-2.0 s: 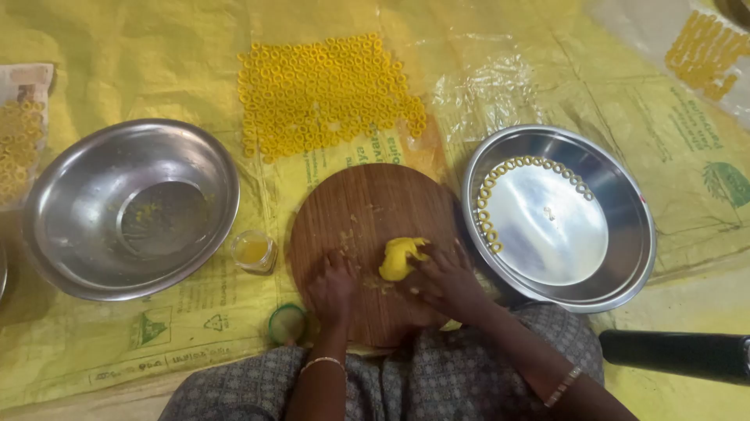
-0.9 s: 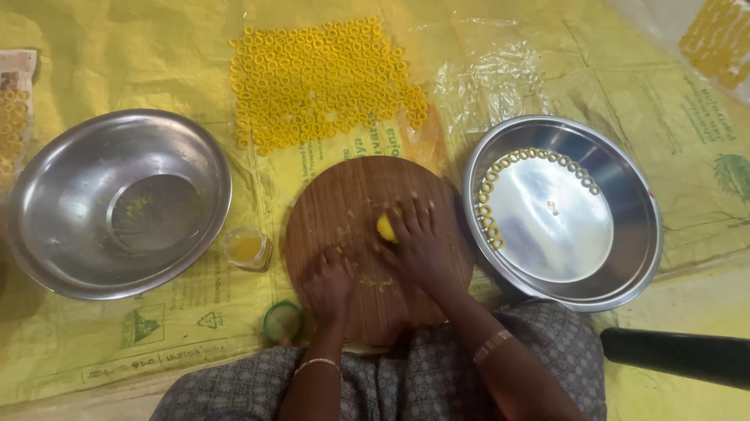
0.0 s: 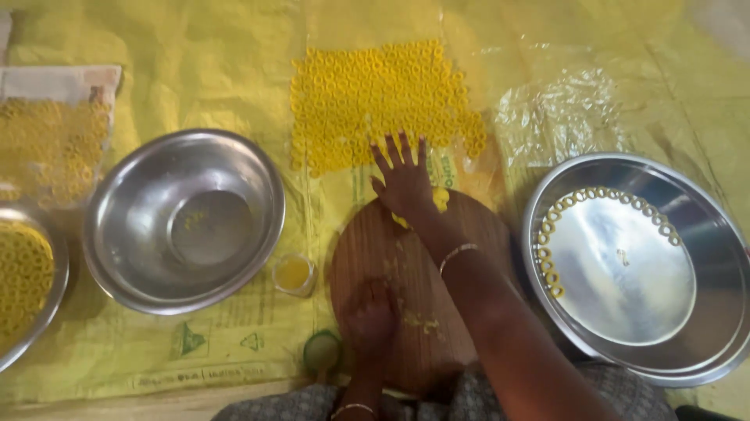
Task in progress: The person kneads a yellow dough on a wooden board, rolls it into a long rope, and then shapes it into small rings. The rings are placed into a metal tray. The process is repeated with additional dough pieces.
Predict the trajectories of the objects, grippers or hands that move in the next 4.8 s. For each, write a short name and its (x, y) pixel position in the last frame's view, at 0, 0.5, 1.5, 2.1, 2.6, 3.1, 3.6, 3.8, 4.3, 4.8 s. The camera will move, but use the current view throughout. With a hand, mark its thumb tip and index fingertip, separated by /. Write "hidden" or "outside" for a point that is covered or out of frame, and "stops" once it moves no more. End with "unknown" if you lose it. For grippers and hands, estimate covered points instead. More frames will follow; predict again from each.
large yellow dough lump: (422, 207) (468, 285) (443, 282) (447, 290) (441, 310) (436, 301) (438, 302) (446, 286) (432, 286) (433, 303)
left hand: (391, 287)/(381, 283) (391, 290)/(377, 289) (387, 290)/(374, 285) (448, 280)/(444, 265) (450, 266)/(435, 261) (454, 253)/(444, 258) (468, 261)/(451, 255) (467, 290)/(449, 272) (458, 253)/(442, 258) (459, 337)/(448, 303)
right hand: (373, 180)/(374, 144) (463, 340)/(462, 293) (413, 323)/(430, 282) (451, 323)/(458, 300) (445, 321)/(449, 288) (426, 325)/(452, 282) (430, 322)/(450, 285) (440, 320)/(448, 288) (447, 324)/(447, 289) (462, 311)/(449, 287)

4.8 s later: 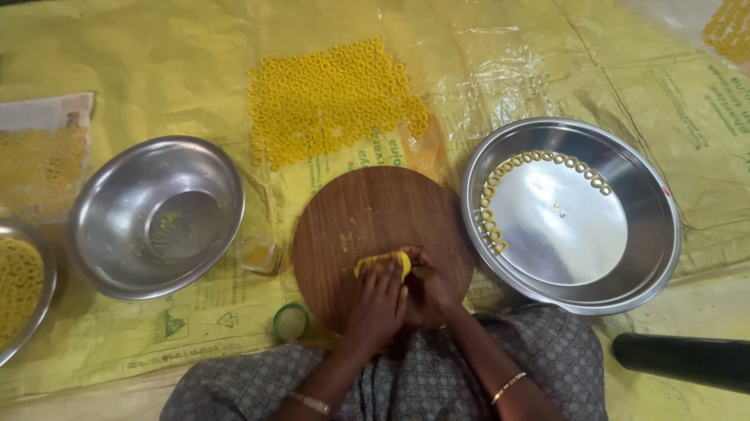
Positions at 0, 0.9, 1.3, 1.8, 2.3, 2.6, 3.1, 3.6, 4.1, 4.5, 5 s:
large yellow dough lump: (384, 264) (399, 274) (387, 270) (386, 266) (392, 256) (383, 255) (398, 243) (394, 266) (381, 190) (390, 215) (394, 216)
left hand: (407, 290)/(397, 262) (399, 281)/(380, 267) (394, 284)/(380, 271) (395, 280)/(384, 278) (382, 287)/(381, 273) (378, 295)/(373, 290) (348, 289)/(341, 278) (346, 293)/(350, 272) (361, 281)/(350, 271) (351, 291)/(353, 267) (350, 299)/(356, 288)
right hand: (412, 268)/(399, 250) (401, 269)/(398, 250) (380, 260)/(380, 244) (377, 253)/(378, 227) (378, 275)/(372, 240) (379, 250)/(384, 232) (399, 285)/(377, 249) (397, 281)/(395, 258) (367, 174)/(381, 173) (367, 245)/(367, 214) (362, 236)/(367, 216)

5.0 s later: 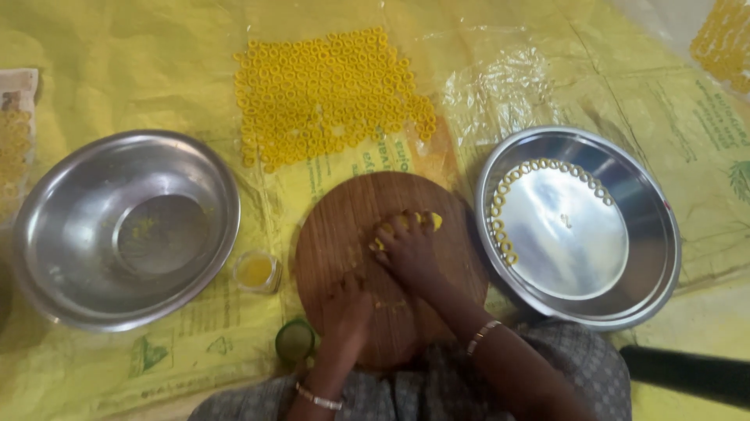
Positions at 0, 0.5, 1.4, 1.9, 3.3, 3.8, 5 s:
large yellow dough lump: (409, 229) (406, 213) (404, 273) (392, 240) (375, 270) (358, 269) (367, 271)
left hand: (360, 318)/(365, 305) (373, 301)/(365, 275) (358, 305)/(362, 285) (363, 284)/(349, 256) (391, 283)/(389, 236) (379, 288)/(385, 247) (386, 286)/(380, 248)
right hand: (374, 251)/(379, 229) (365, 228)/(372, 210) (405, 290)/(404, 251) (373, 211)/(374, 178) (385, 297)/(394, 256) (386, 299)/(392, 262) (437, 276)/(444, 270)

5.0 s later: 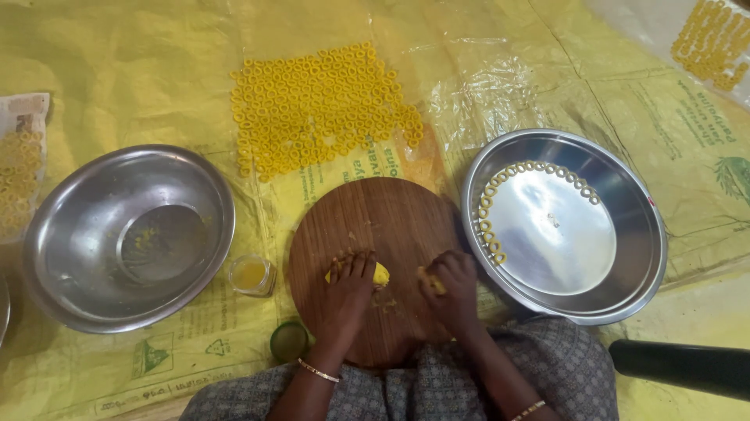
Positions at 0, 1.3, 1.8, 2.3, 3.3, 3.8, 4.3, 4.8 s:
large yellow dough lump: (361, 275) (180, 226) (142, 222) stops
small yellow dough piece: (434, 282) (416, 274) (404, 250) (393, 228) (384, 243) (384, 289) (405, 286) (405, 286)
left hand: (378, 287)/(370, 251) (223, 223)/(181, 203) (341, 277)/(332, 266) (333, 285)/(327, 265) (337, 287)/(329, 267) (329, 267)/(321, 268) (464, 381)/(464, 379) (381, 286)/(381, 285)
right hand: (424, 276)/(431, 269) (416, 281)/(412, 272) (402, 295)/(402, 266) (368, 184)/(379, 158) (376, 222)/(378, 189) (382, 297)/(381, 262) (435, 252)/(412, 254) (475, 246)/(413, 243)

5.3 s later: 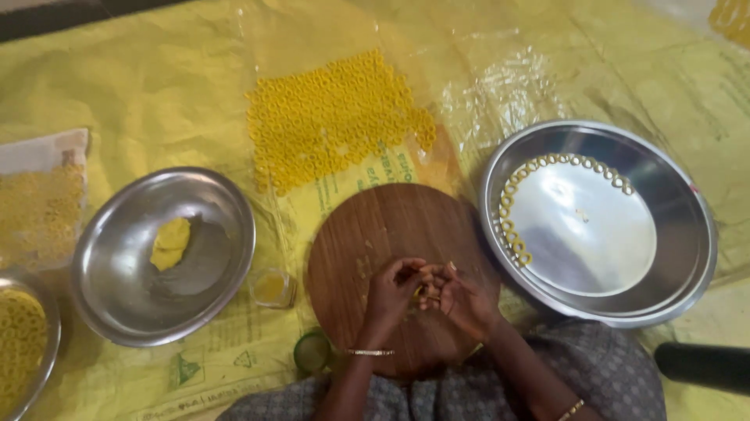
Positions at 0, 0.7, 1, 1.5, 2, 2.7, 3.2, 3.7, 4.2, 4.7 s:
left hand: (417, 267)/(418, 261) (419, 271)/(419, 260) (419, 283)/(410, 276) (420, 277)/(416, 272) (417, 270)/(417, 266) (399, 252)/(408, 243) (425, 282)/(379, 241) (405, 264)/(388, 236) (386, 273)/(400, 260) (422, 264)/(405, 241)
right hand: (448, 264)/(419, 270) (422, 274)/(423, 271) (423, 278)/(422, 271) (422, 274)/(423, 276) (429, 268)/(420, 270) (435, 253)/(417, 247) (435, 254)/(415, 251) (425, 263)/(411, 257) (421, 268)/(409, 259) (410, 305)/(400, 289)

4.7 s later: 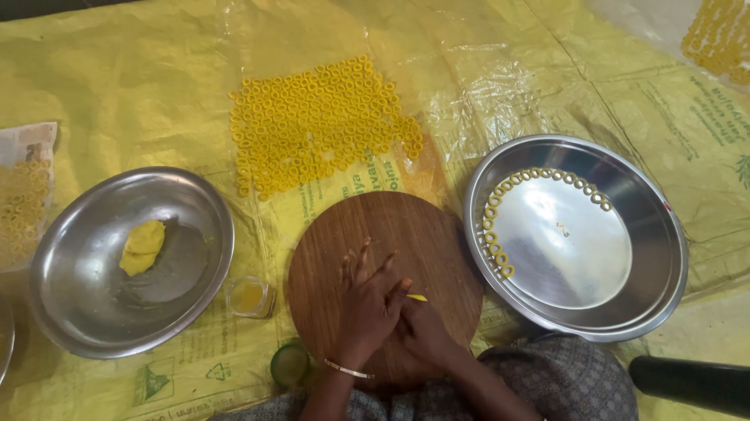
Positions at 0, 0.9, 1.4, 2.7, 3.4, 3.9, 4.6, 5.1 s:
small yellow dough piece: (414, 298) (414, 298) (396, 303) (372, 291) (364, 289) (358, 241) (363, 288) (372, 273)
left hand: (412, 282)/(396, 256) (402, 278)/(385, 310) (417, 287)/(407, 261) (334, 255)/(330, 239) (345, 256)/(342, 242) (342, 250)/(343, 237) (347, 258)/(346, 246) (345, 262)/(343, 250)
right hand: (398, 322)/(389, 306) (393, 333)/(384, 320) (397, 307)/(393, 277) (384, 315)/(384, 277) (377, 302)/(375, 263) (358, 216)/(358, 186) (387, 292)/(381, 258) (392, 270)/(389, 231)

